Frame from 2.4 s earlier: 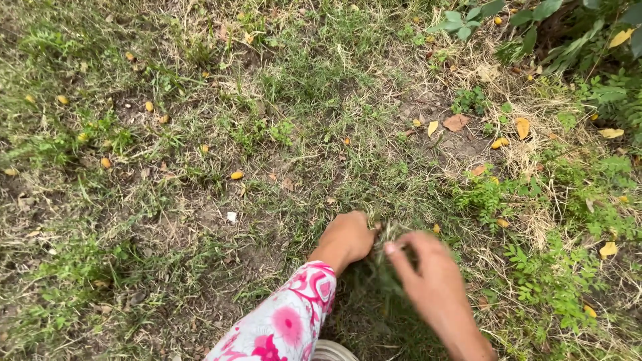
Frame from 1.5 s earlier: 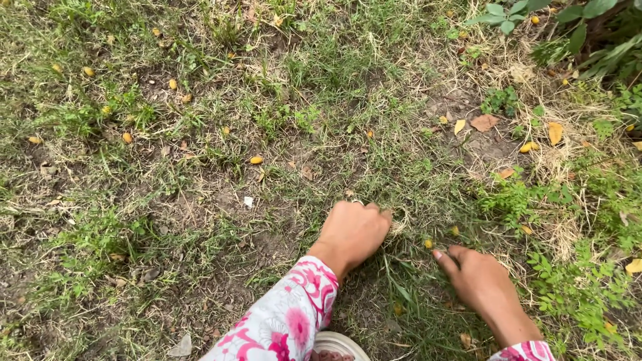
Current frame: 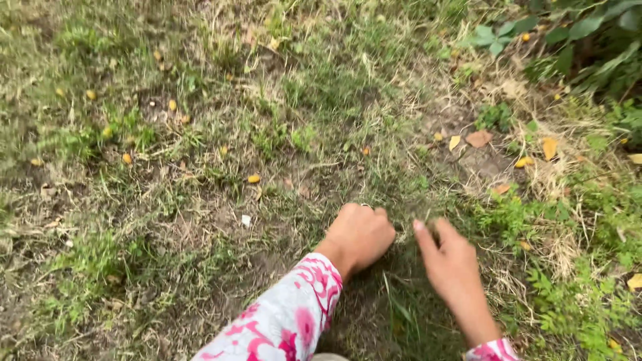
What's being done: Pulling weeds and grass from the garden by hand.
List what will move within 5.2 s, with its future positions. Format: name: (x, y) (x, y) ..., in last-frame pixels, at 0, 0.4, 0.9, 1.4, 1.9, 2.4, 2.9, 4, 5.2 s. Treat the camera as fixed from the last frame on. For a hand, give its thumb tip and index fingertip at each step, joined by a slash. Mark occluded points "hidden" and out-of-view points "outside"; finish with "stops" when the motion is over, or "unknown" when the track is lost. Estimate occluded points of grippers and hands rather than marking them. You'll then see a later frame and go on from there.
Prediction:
bunch of green and dry grass: (397, 229) (368, 186) (369, 205) (405, 238) (416, 276) (404, 268) (389, 261) (373, 212) (369, 206)
left hand: (379, 235)/(368, 235) (342, 188)/(337, 190) (385, 211)/(358, 209) (419, 255)/(389, 260) (408, 289)/(392, 279) (398, 290)/(379, 284) (394, 275)/(381, 267) (382, 227)/(377, 218) (380, 218)/(374, 224)
right hand: (419, 224)/(422, 237) (388, 247)/(401, 249) (390, 251)/(385, 244) (457, 222)/(456, 229) (434, 301)/(441, 315) (409, 331)/(448, 353) (417, 306)/(412, 317) (401, 287)/(422, 260) (399, 244)/(385, 261)

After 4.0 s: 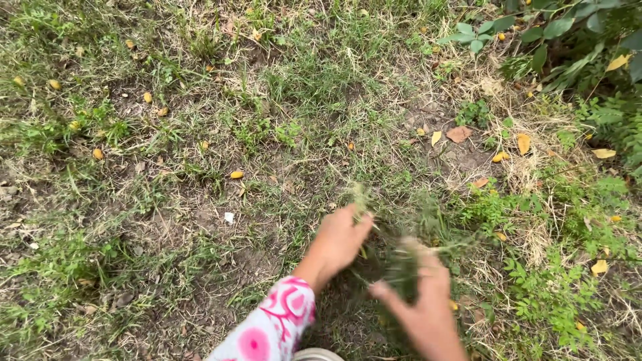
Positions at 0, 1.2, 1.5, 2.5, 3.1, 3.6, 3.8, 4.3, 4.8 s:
bunch of green and dry grass: (359, 204) (356, 197) (379, 209) (432, 273) (404, 232) (369, 202) (365, 205) (354, 204) (311, 230)
left hand: (368, 218)/(363, 209) (368, 209)/(361, 216) (391, 225)/(377, 220) (423, 278)/(425, 276) (389, 238)/(409, 236) (374, 206)/(368, 207) (372, 207)/(366, 215) (353, 199)/(348, 195) (310, 220)/(311, 206)
right hand: (389, 277)/(409, 249) (385, 234)/(372, 252) (499, 231)/(477, 251) (508, 247)/(483, 246) (467, 314)/(460, 295) (403, 324)/(398, 317) (448, 297)/(430, 300) (354, 243)/(376, 187) (379, 182)/(372, 182)

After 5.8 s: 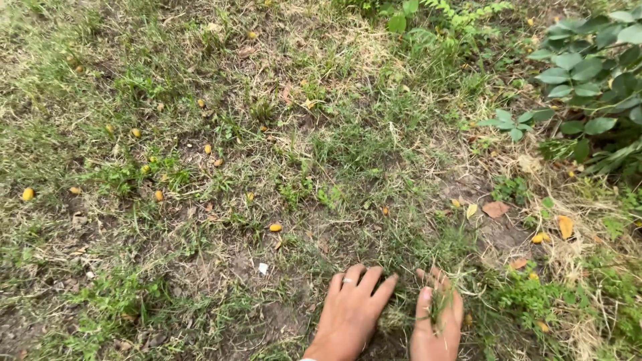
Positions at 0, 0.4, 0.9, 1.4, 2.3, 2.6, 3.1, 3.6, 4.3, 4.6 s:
bunch of green and dry grass: (389, 313) (386, 266) (308, 261) (319, 260) (404, 295) (403, 276) (399, 280) (413, 291) (404, 267) (405, 274)
left hand: (366, 304)/(389, 275) (363, 271)/(370, 267) (321, 268)/(325, 289) (334, 265)/(318, 271) (376, 299)/(390, 256) (378, 299)/(392, 237) (380, 303)/(384, 248) (387, 298)/(403, 250) (381, 280)/(395, 234) (379, 282)/(395, 239)
right hand: (427, 287)/(430, 273) (409, 289)/(415, 269) (367, 277)/(395, 245) (392, 272)/(382, 260) (404, 257)/(459, 233) (424, 269)/(426, 233) (445, 277)/(434, 284) (484, 319)/(480, 306) (417, 209)/(424, 195) (440, 220)/(438, 207)

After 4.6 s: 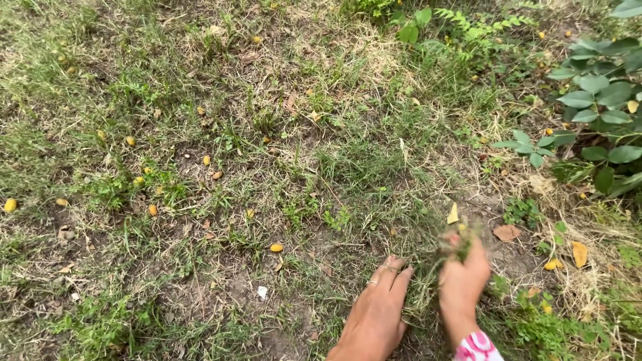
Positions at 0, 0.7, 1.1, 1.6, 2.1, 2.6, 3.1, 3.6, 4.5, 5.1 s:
bunch of green and dry grass: (416, 306) (444, 278) (455, 271) (449, 238) (409, 252) (295, 291) (308, 275) (309, 283) (169, 227) outside
left hand: (387, 313)/(406, 267) (434, 302)/(432, 224) (422, 263)/(443, 237) (414, 238)/(425, 235) (389, 262)/(391, 254) (304, 288)/(287, 275) (303, 284)/(294, 265) (284, 306)/(290, 273) (184, 228)/(165, 225) (0, 230)/(15, 228)
right hand: (452, 247)/(451, 232) (463, 327)/(466, 312) (446, 324)/(460, 309) (450, 321)/(460, 301) (451, 324)/(461, 305) (328, 329)/(353, 283) (354, 310)/(345, 290) (434, 268)/(420, 279) (167, 207)/(174, 218) outside/(25, 205)

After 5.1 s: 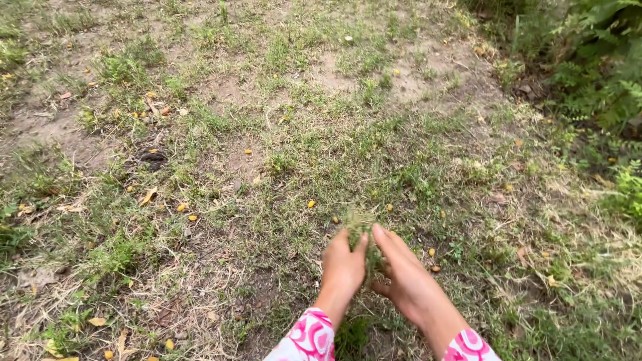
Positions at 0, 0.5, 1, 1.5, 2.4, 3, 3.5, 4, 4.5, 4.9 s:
bunch of green and dry grass: (361, 239) (343, 237) (375, 280) (412, 298) outside hidden hidden hidden hidden hidden
left hand: (364, 237)/(357, 236) (354, 239)/(330, 241) (387, 275)/(368, 278) (418, 288)/(399, 286) outside unknown
right hand: (376, 227)/(376, 230) outside/(365, 335) (349, 348)/(359, 336) (447, 328)/(432, 320) outside unknown

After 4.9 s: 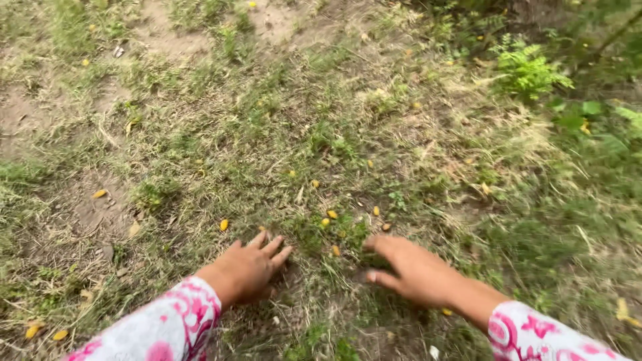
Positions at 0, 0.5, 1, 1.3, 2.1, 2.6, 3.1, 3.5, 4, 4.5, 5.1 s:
left hand: (273, 298)/(288, 250) (296, 283)/(282, 258) (348, 280)/(330, 269) (381, 281)/(337, 266) (334, 269)/(320, 275) (337, 273)/(318, 284) (329, 283)/(306, 290) (369, 288)/(354, 293) (389, 284)/(381, 299) (354, 237)/(344, 241) (366, 218)/(332, 240)
right hand: (371, 278)/(368, 246) (353, 280)/(354, 262) (393, 296)/(394, 287) (389, 320)/(398, 300) (358, 354)/(357, 333) (471, 342)/(464, 326) outside outside (411, 297)/(395, 283) (356, 266)/(359, 264) (433, 205)/(430, 211)

